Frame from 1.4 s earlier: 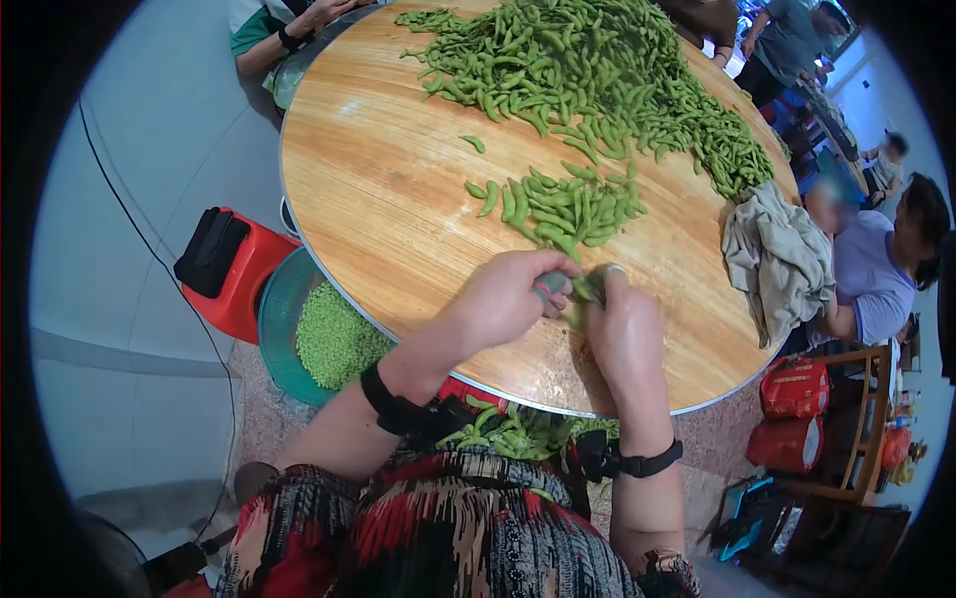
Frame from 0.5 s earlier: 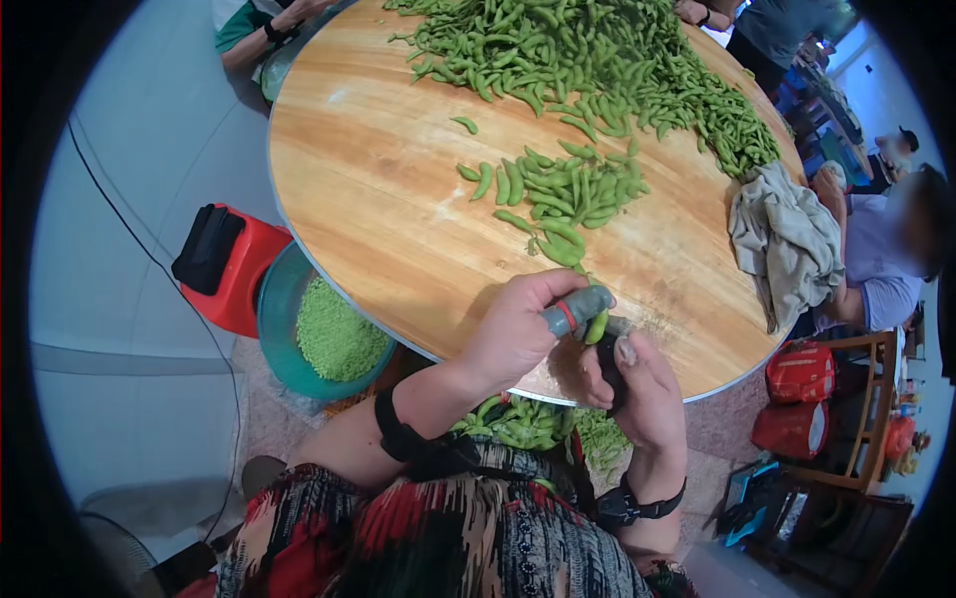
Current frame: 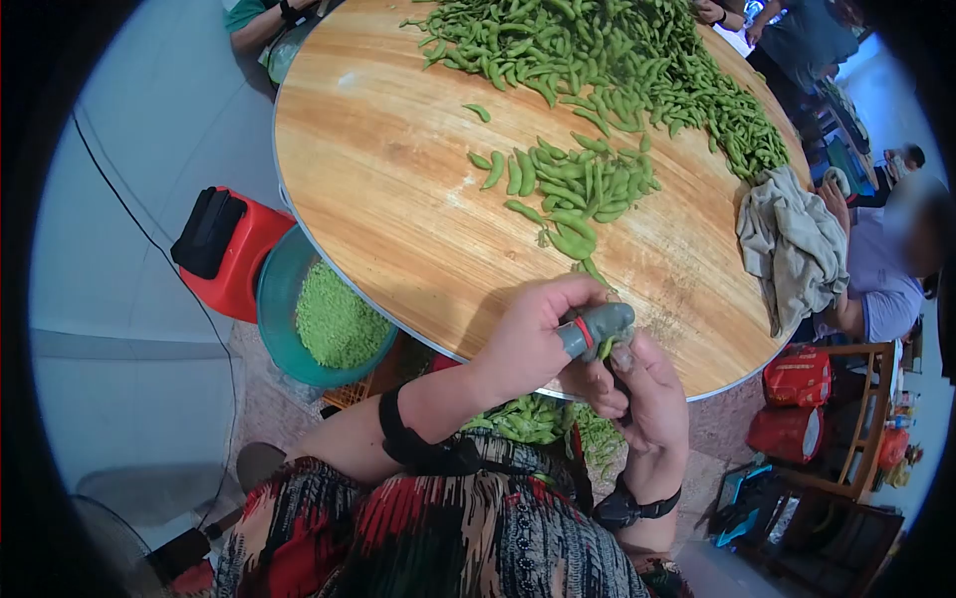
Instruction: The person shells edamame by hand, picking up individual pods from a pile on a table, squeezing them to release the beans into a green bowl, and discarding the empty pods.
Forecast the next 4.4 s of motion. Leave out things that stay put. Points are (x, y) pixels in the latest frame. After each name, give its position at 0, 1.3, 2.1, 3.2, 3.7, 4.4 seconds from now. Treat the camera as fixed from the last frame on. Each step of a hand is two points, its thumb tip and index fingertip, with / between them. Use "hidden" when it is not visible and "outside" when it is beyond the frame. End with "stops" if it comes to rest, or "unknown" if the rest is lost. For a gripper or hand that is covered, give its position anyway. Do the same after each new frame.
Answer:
green edamame pod: (595, 272) (595, 272) (595, 272) (587, 331) (588, 337) hidden
handful of shelled edamame beans: hidden (586, 323) hidden (557, 297) (567, 315) (581, 341)
left hand: (608, 313)/(607, 317) (629, 330)/(636, 264) (537, 270)/(547, 269) (593, 303)/(583, 302) (598, 318)/(601, 319) (606, 354)/(626, 309)
right hand: (622, 344)/(603, 346) (635, 311)/(640, 294) (632, 426)/(630, 401) (616, 340)/(598, 368) (604, 337)/(590, 350) (624, 333)/(627, 314)

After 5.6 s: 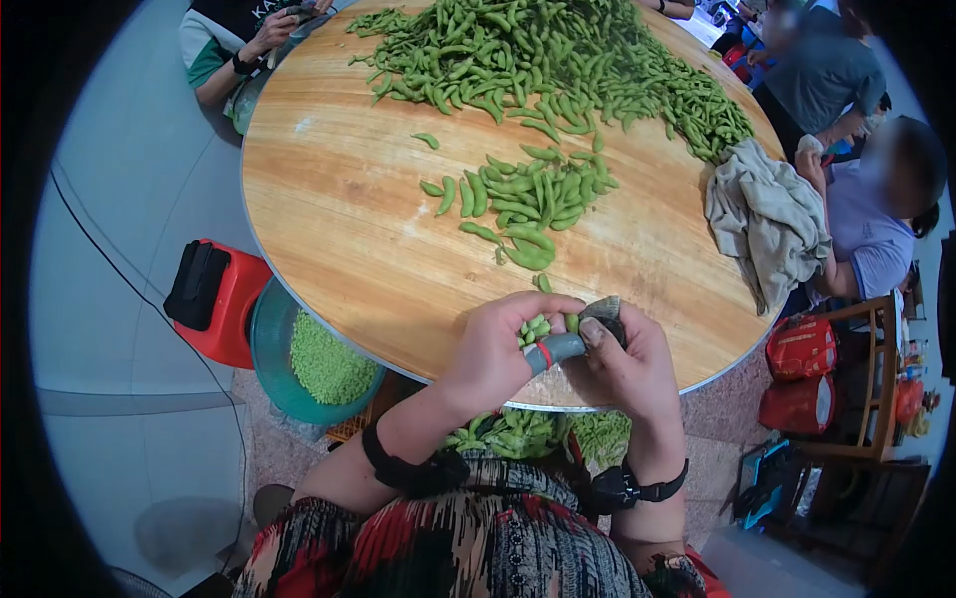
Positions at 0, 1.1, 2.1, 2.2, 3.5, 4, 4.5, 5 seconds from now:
green edamame pod: (572, 321) (570, 360) (595, 394) (589, 396) hidden hidden hidden hidden
short green edamame pod: (542, 283) (542, 283) (542, 283) (542, 283) (548, 335) (561, 350) (573, 364) (584, 377)
handful of shelled edamame beans: (533, 329) hidden hidden hidden hidden hidden (517, 342) hidden
left hand: (568, 343)/(579, 310) (559, 350)/(572, 347) (555, 389)/(596, 355) (551, 387)/(585, 361) (532, 337)/(542, 322) (547, 357)/(549, 359) (552, 351)/(554, 336) (436, 311)/(446, 295)
right hand: (584, 329)/(581, 329) (587, 359)/(569, 369) (587, 350)/(585, 329) (586, 355)/(580, 333) (571, 348)/(542, 369) (566, 362)/(555, 369) (575, 355)/(564, 359) (584, 394)/(583, 392)

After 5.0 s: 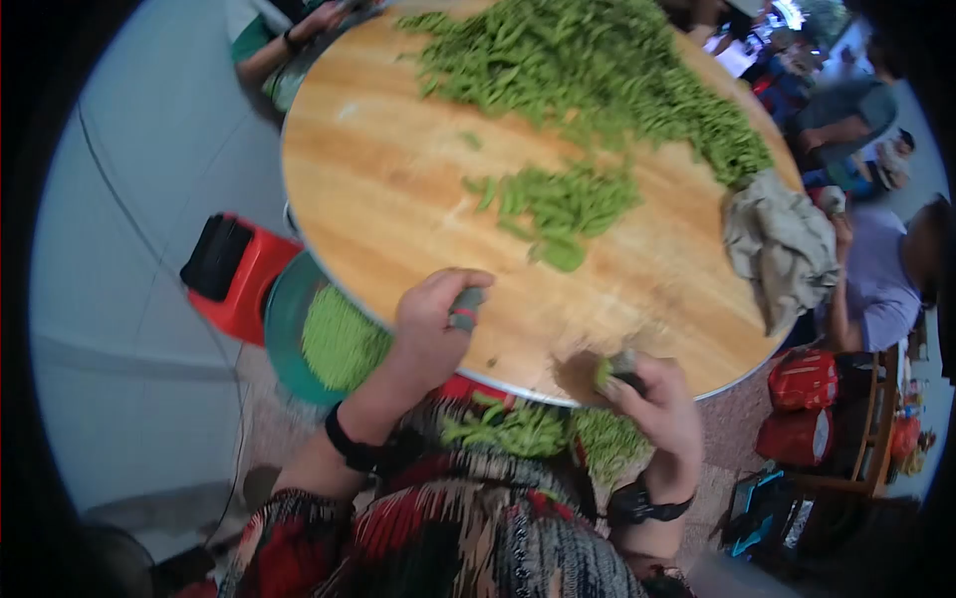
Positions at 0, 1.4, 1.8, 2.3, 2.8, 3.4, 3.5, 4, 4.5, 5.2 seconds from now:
long green edamame pod: hidden (618, 286) (611, 306) (610, 311) (558, 298) (557, 306) (556, 301) (578, 284) hidden hidden
left hand: (472, 297)/(483, 284) (473, 449)/(491, 441) (485, 457)/(492, 451) (530, 443)/(558, 422) (564, 274)/(565, 277) (562, 292)/(564, 286) (562, 295)/(570, 285) (572, 289)/(586, 268) (578, 318)/(598, 255) (499, 232)/(503, 207)
right hand: (604, 387)/(603, 385) (629, 308)/(624, 301) (622, 329)/(617, 324) (619, 334)/(614, 334) (575, 309)/(556, 325) (569, 310)/(555, 314) (570, 310)/(559, 310) (588, 297)/(581, 304) (605, 303)/(605, 286) (585, 281)/(596, 273)

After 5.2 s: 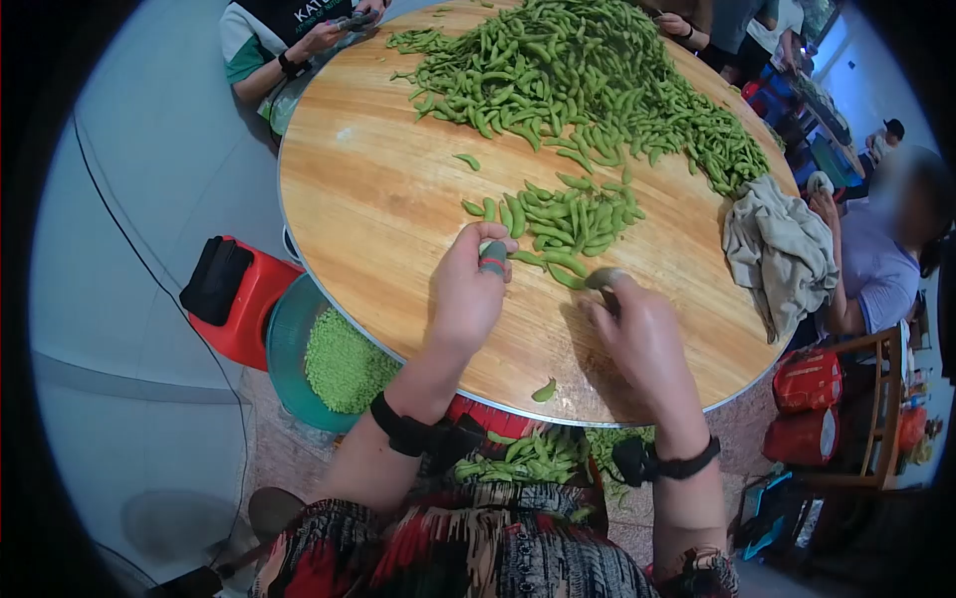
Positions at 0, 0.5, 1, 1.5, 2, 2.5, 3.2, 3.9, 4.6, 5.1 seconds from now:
green edamame pod: (566, 277) (576, 292) (576, 325) (568, 312) (582, 335) (596, 359) (588, 375) hidden hidden hidden
green edamame pod: hidden hidden hidden hidden (544, 300) (544, 300) (544, 300) (560, 308) (576, 316) (571, 327)
handful of shelled edamame beans: hidden hidden (541, 304) (548, 315) (568, 341) hidden hidden hidden (536, 317) (543, 319)
left hand: (501, 256)/(503, 230) (566, 312)/(578, 297) (568, 308)/(563, 315) (585, 335)/(579, 325) (587, 355)/(603, 297) (576, 348)/(596, 328) (580, 360)/(588, 352) (533, 299)/(554, 275) (577, 320)/(581, 314) (567, 306)/(570, 307)
right hand: (589, 302)/(599, 294) (590, 325)/(597, 324) (597, 328)/(579, 348) (590, 337)/(582, 340) (612, 325)/(610, 306) (614, 324)/(612, 310) (601, 342)/(608, 324) (556, 324)/(577, 321) (608, 318)/(603, 312) (595, 333)/(581, 359)

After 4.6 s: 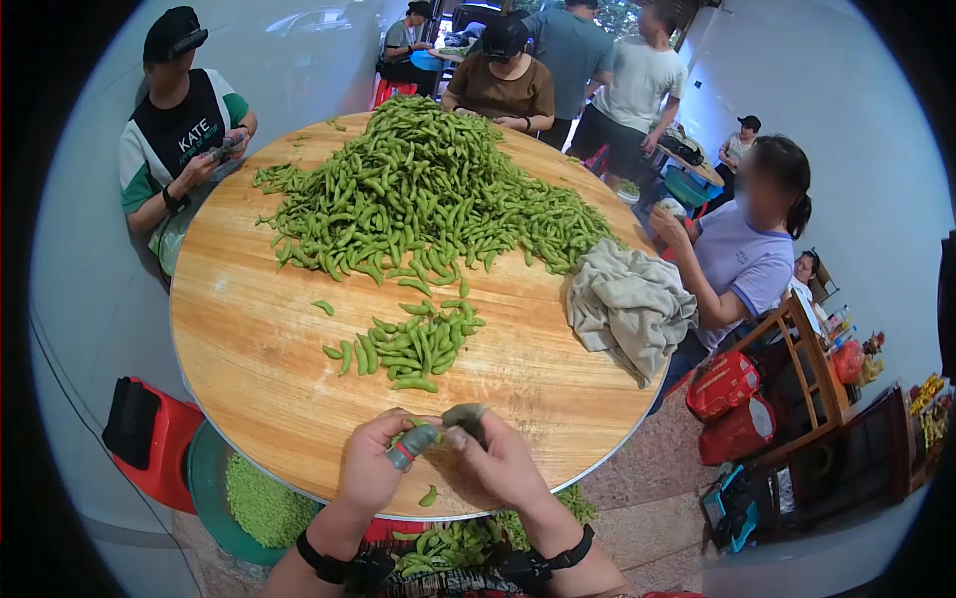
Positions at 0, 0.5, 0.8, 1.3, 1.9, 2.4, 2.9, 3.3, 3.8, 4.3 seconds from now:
green edamame pod: (430, 431) (428, 441) (424, 448) (433, 431) (459, 454) hidden hidden hidden hidden hidden
green edamame pod: hidden hidden hidden hidden hidden hidden hidden (416, 406) (414, 439) (414, 440)
handful of shelled edamame beans: (394, 440) (401, 440) (405, 440) (412, 439) hidden hidden (343, 419) (353, 423) (367, 428) (382, 434)
left hand: (429, 434)/(432, 428) (420, 424)/(424, 424) (414, 435)/(424, 439) (436, 444)/(442, 426) (461, 471)/(466, 430) (368, 399)/(376, 397) (322, 392)/(339, 391) (402, 431)/(409, 400) (405, 421)/(406, 419) (411, 428)/(414, 426)
right hand: (456, 426)/(454, 421) (445, 442)/(440, 465) (444, 449)/(433, 454) (457, 442)/(447, 448) (456, 430)/(453, 415) (443, 499)/(433, 485) (362, 365)/(370, 360) (421, 420)/(426, 411) (431, 441)/(431, 471) (429, 442)/(425, 458)

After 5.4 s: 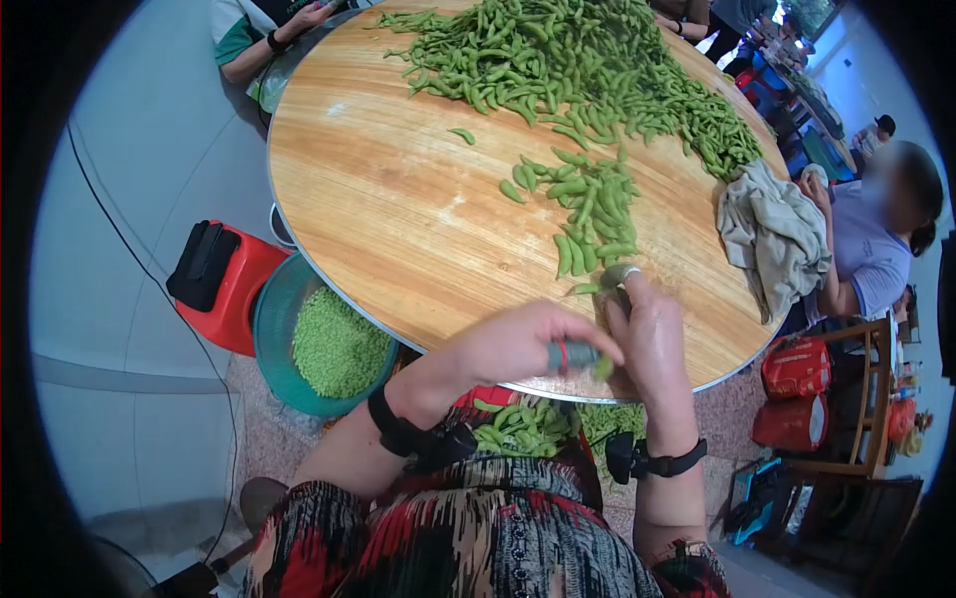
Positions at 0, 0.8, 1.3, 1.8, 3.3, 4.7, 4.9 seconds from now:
green edamame pod: (587, 289) (595, 319) (599, 333) (595, 305) hidden hidden hidden
left hand: (584, 365)/(616, 363) (597, 295)/(582, 294) (598, 303)/(609, 316) (594, 289)/(595, 266) (592, 298)/(597, 281) (584, 291)/(595, 285) (571, 303)/(580, 299)
right hand: (612, 298)/(621, 286) (624, 317)/(606, 348) (611, 330)/(592, 332) (612, 302)/(603, 313) (603, 308)/(599, 311) (616, 315)/(597, 353) (613, 313)/(597, 346)

